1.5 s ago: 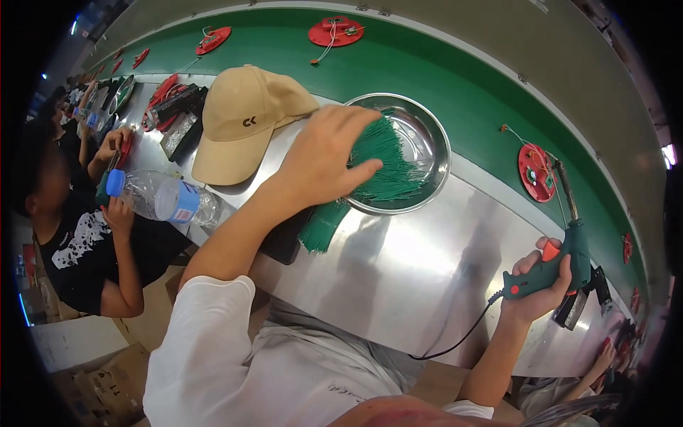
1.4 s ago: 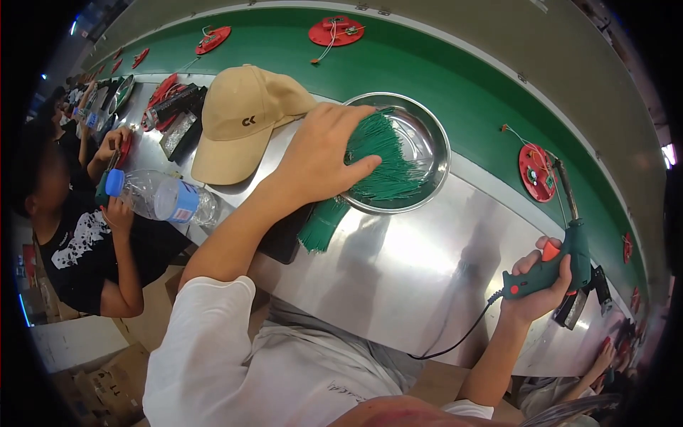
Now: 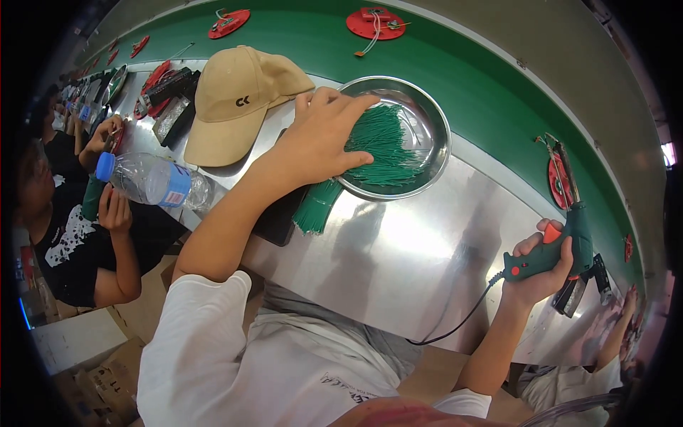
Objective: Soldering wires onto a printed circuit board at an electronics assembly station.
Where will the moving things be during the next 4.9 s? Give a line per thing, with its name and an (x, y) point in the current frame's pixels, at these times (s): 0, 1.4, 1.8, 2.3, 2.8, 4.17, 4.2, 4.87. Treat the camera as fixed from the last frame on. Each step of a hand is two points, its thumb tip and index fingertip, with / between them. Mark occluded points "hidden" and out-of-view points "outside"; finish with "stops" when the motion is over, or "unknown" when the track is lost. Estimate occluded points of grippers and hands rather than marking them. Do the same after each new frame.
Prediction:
green soldering gun: (568, 241) (570, 235) (586, 255) (590, 263) (591, 263) (596, 259) (596, 259) (591, 263)
red disc with circuit board: (376, 22) (376, 22) (376, 22) (376, 22) (477, 65) (426, 256) stops
left hand: (368, 158)/(375, 101) (354, 95)/(351, 95) (338, 116)/(335, 120) (398, 110)/(390, 96) (473, 57)/(449, 36) (386, 114)/(389, 106) (386, 115)/(389, 106) (386, 107)/(388, 101)
right hand: (569, 240)/(552, 223) (586, 244)/(572, 229) (587, 254)/(571, 234) (591, 258)/(578, 239) (591, 250)/(583, 238) (594, 250)/(584, 234) (593, 249)/(583, 233) (582, 253)/(576, 234)

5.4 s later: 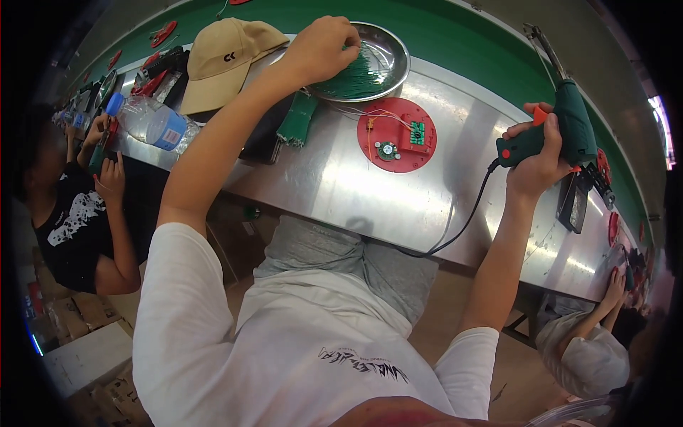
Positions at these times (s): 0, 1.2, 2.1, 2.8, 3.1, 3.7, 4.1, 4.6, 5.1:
green soldering gun: (568, 126) (494, 215) (498, 224) (522, 218) (532, 211) (537, 217) (537, 213) (545, 233) (539, 238)
red disc with circuit board: (397, 135) (397, 135) (397, 135) (397, 135) (397, 135) (380, 136) (362, 148) (464, 81) (533, 76)
red disc with circuit board: (191, 10) (191, 10) (191, 10) (191, 10) (191, 10) (191, 10) (191, 10) (191, 10) (383, 3)
left hand: (354, 48)/(353, 44) (396, 136)/(395, 130) (396, 141)/(400, 132) (396, 142)/(400, 136) (398, 144)/(403, 137) (405, 147)/(401, 141) (406, 137)/(412, 112) (455, 79)/(466, 52) outside
right hand: (552, 116)/(541, 103) (473, 226)/(475, 199) (475, 234)/(482, 200) (507, 226)/(500, 198) (527, 213)/(506, 199) (534, 213)/(511, 201) (536, 213)/(515, 201) (544, 231)/(526, 215) (536, 229)/(526, 213)

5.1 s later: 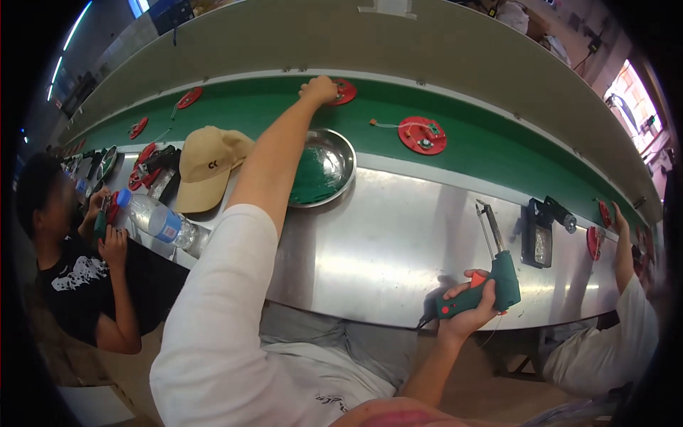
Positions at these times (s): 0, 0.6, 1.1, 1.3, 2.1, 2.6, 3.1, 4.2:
green soldering gun: (498, 283) (502, 279) (500, 274) (500, 272) (501, 273) (501, 274) (494, 275) (457, 315)
red disc with circuit board: (338, 92) (365, 248) (351, 254) stops
left hand: (327, 84)/(316, 83) (359, 231)/(351, 226) (310, 163)/(307, 161) (307, 164)/(303, 163) (299, 146)/(302, 142) (303, 158)/(298, 159) (321, 184)/(320, 180) (353, 257)/(353, 250)
right hand: (492, 276)/(482, 265) (498, 277)/(479, 267) (498, 272)/(479, 263) (497, 271)/(479, 263) (498, 273)/(478, 263) (497, 272)/(477, 263) (486, 279)/(470, 265) (434, 329)/(440, 296)

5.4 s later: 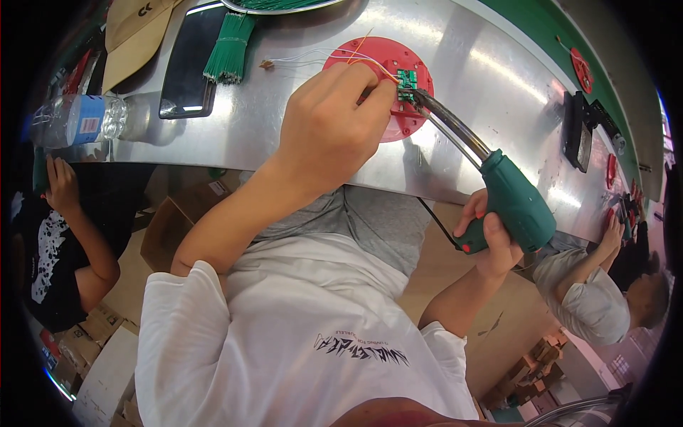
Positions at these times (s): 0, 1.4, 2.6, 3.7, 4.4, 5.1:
green soldering gun: (514, 203) (544, 162) (558, 184) (558, 185) (553, 177) (516, 186)
red disc with circuit board: (380, 89) (393, 86) outside outside stops
red disc with circuit board: hidden hidden hidden outside (371, 76) (371, 76)
left hand: (379, 103)/(383, 89) (426, 119)/(426, 60) outside outside outside (377, 91)/(376, 85)
right hand: (488, 219)/(484, 179) (562, 161)/(537, 147) (557, 179)/(536, 158) (555, 184)/(537, 162) (553, 176)/(532, 155) (487, 197)/(496, 151)

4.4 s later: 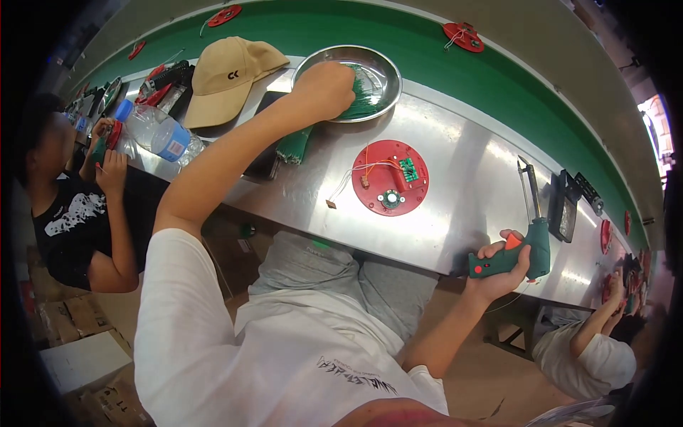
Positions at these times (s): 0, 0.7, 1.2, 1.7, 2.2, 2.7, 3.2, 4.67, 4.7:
green soldering gun: (531, 249) (492, 256) (489, 253) (505, 250) (501, 252) (489, 255) (483, 255) (525, 245) (528, 243)
red disc with circuit board: (391, 177) (391, 177) (391, 177) (391, 177) (391, 177) (391, 177) (391, 177) (372, 181) (372, 179)
left hand: (346, 89)/(342, 89) (391, 186)/(390, 182) (391, 188)/(387, 189) (390, 189)/(387, 189) (385, 187)/(385, 183) (369, 181)/(383, 168) (381, 190)/(384, 177) (398, 186)/(397, 159) (397, 190)/(399, 161)
right hand: (531, 248)/(513, 234) (468, 266)/(478, 232) (466, 267)/(473, 236) (486, 263)/(491, 227) (483, 260)/(488, 227) (464, 267)/(472, 231) (459, 270)/(462, 241) (523, 245)/(503, 231) (525, 244)/(505, 231)

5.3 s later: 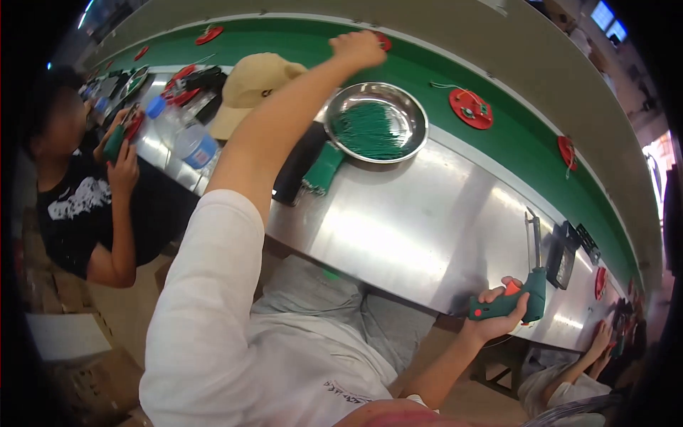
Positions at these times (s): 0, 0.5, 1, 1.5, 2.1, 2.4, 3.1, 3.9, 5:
green soldering gun: (528, 296) (525, 301) (530, 293) (534, 285) (552, 294) (543, 289) (517, 288) (504, 287) (483, 304)
red disc with circuit board: (377, 43) (398, 57) (444, 63) (393, 220) stops
left hand: (374, 52)/(363, 42) (391, 53)/(382, 47) (430, 49)/(420, 54) (377, 192)/(378, 168) (253, 48)/outside (359, 116)/(364, 113) (383, 115)/(378, 108) (388, 209)/(389, 203) (388, 233)/(392, 229)
right hand: (528, 295)/(515, 280) (527, 297)/(510, 285) (534, 287)/(516, 277) (539, 279)/(522, 268) (554, 290)/(535, 274) (546, 288)/(527, 274) (538, 309)/(521, 298) (488, 292)/(488, 268) (458, 314)/(463, 293)

